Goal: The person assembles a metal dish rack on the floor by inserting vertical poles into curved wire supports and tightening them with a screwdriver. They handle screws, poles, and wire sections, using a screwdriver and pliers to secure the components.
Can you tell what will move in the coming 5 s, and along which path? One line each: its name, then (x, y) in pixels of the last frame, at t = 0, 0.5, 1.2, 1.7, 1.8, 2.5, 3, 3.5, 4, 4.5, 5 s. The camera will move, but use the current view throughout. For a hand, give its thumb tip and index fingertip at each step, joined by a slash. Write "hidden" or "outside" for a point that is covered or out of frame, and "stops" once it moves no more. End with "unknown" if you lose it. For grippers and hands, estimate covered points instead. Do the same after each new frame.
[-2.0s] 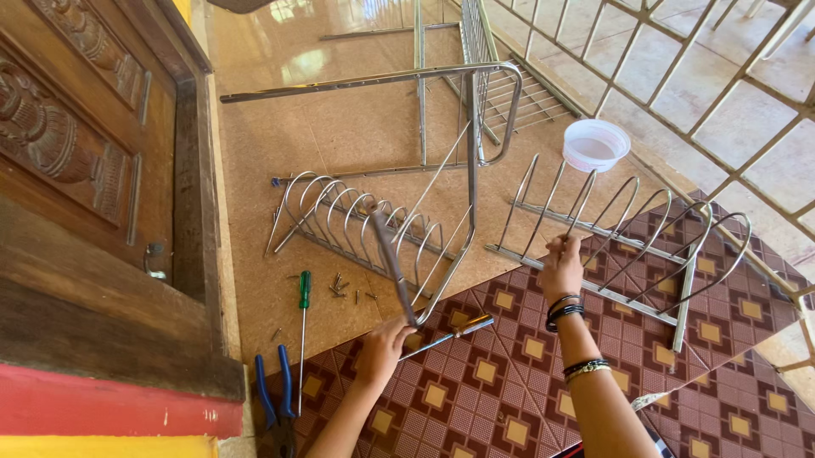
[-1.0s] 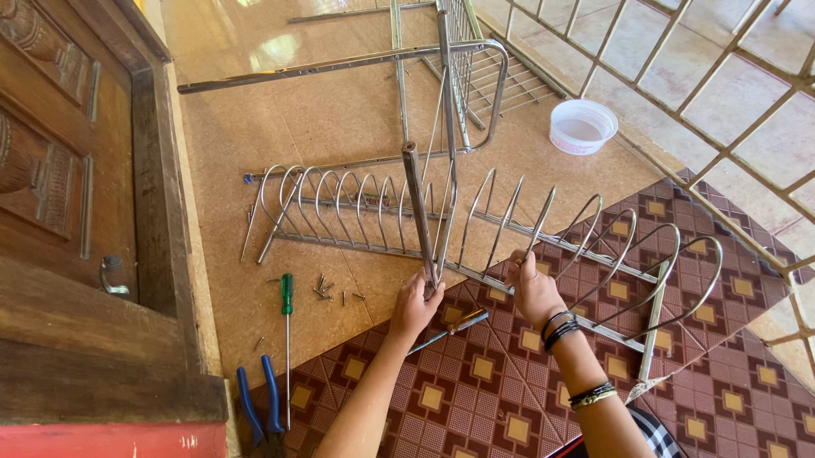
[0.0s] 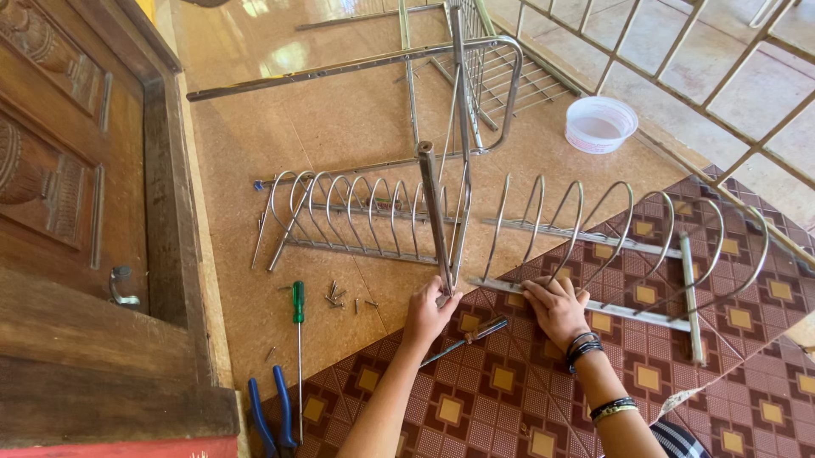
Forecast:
wire plate rack with large loops: (611, 257) (598, 241) (600, 240) (604, 240) (603, 241) (582, 241) (551, 219) stops
small metal screw: hidden hidden hidden hidden hidden hidden hidden hidden (384, 299) (453, 296) (472, 295)
left hand: (460, 292)/(450, 289) (460, 293)/(451, 289) (461, 298)/(455, 298) (465, 296)/(454, 293) (463, 295)/(454, 293) (459, 309)/(455, 286) (402, 272)/(401, 261) (383, 280)/(380, 273) (382, 298)/(381, 293) (448, 291)/(450, 288) (468, 282)/(469, 289)
right hand: (526, 295)/(523, 281) (526, 288)/(523, 282) (523, 280)/(521, 274) (523, 281)/(519, 271) (523, 282)/(518, 272) (537, 284)/(540, 281) (455, 310)/(473, 308) (461, 280)/(476, 269) (479, 288)/(493, 278) (487, 301)/(499, 274) (485, 296)/(489, 287)

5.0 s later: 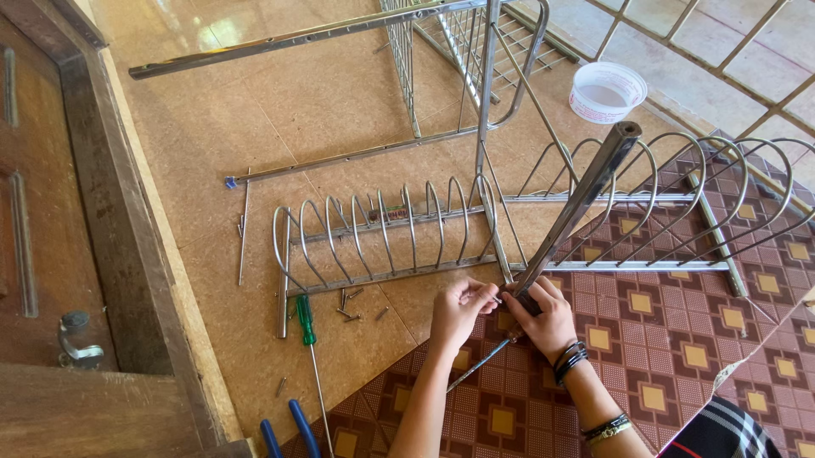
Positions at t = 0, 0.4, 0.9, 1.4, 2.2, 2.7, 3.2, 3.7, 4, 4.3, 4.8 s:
wire plate rack with large loops: (649, 210) (649, 210) (649, 210) (661, 202) (626, 181) (648, 179) (626, 184) (593, 187) (572, 176) (595, 157) (595, 157)
wire rack with U-shaped tube frame: (439, 232) (440, 236) (451, 234) (455, 225) (701, 333) stops
small metal screw: (497, 299) (482, 276) (500, 283) (515, 273) hidden hidden (424, 250) (484, 311) (506, 328) (537, 312) (599, 337)
left hand: (492, 285)/(490, 292) (483, 279)/(482, 274) (503, 279)/(500, 270) (512, 292)/(517, 265) (484, 270)/(470, 271) (433, 248)/(420, 247) (439, 248)/(434, 251) (488, 308)/(476, 307) (508, 324)/(496, 324) (535, 313)/(523, 311) (599, 335)/(582, 332)
right hand: (509, 298)/(512, 287) (508, 303)/(511, 284) (507, 312)/(521, 283) (600, 260)/(636, 254) (581, 242)/(610, 233) (604, 245)/(629, 231) (594, 246)/(616, 229) (592, 250)/(611, 216) (589, 219)/(603, 192) (613, 260)/(630, 226) (569, 297)/(577, 280)

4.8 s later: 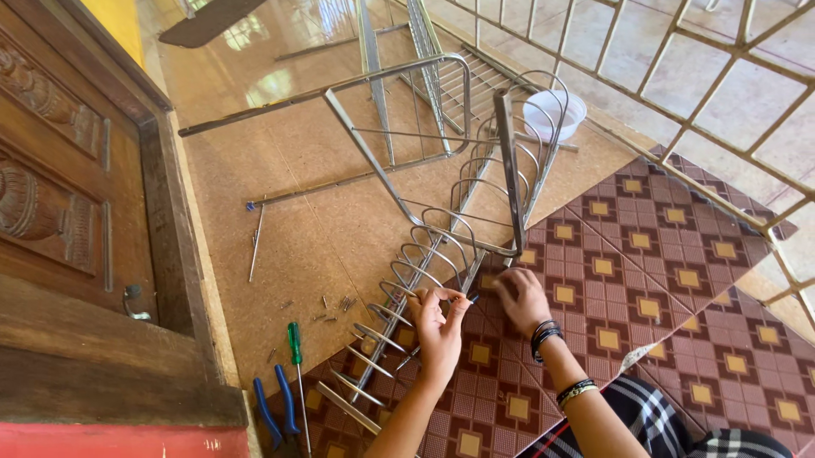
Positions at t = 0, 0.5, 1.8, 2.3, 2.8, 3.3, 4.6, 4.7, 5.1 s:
wire rack with U-shaped tube frame: (430, 257) (430, 257) (430, 257) (430, 257) (463, 273) stops
screwdriver with orange and black handle: (407, 359) (480, 315) (596, 278) (597, 259) (592, 253) stops
small metal screw: (471, 300) (462, 301) hidden hidden (508, 283) (504, 282) (494, 274) stops
left hand: (468, 298)/(461, 298) (464, 298)/(458, 299) (547, 361)/(529, 363) (508, 279)/(504, 275) (507, 283)/(500, 283) (507, 285)/(501, 286) (496, 279)/(492, 275) stops
right hand: (493, 283)/(501, 269) (486, 321)/(481, 299) (545, 287)/(543, 267) (552, 270)/(547, 264) (519, 281)/(522, 266) (524, 290)/(524, 263) (522, 272)/(510, 264) (521, 272)/(510, 262) (518, 267)/(509, 254)

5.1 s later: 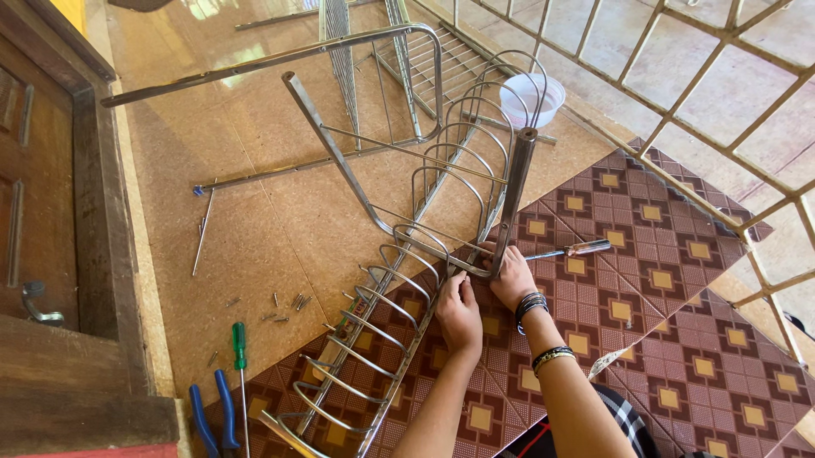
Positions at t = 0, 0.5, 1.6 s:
right hand: (488, 265)/(479, 251) (494, 266)/(486, 248) (480, 285)/(493, 264)

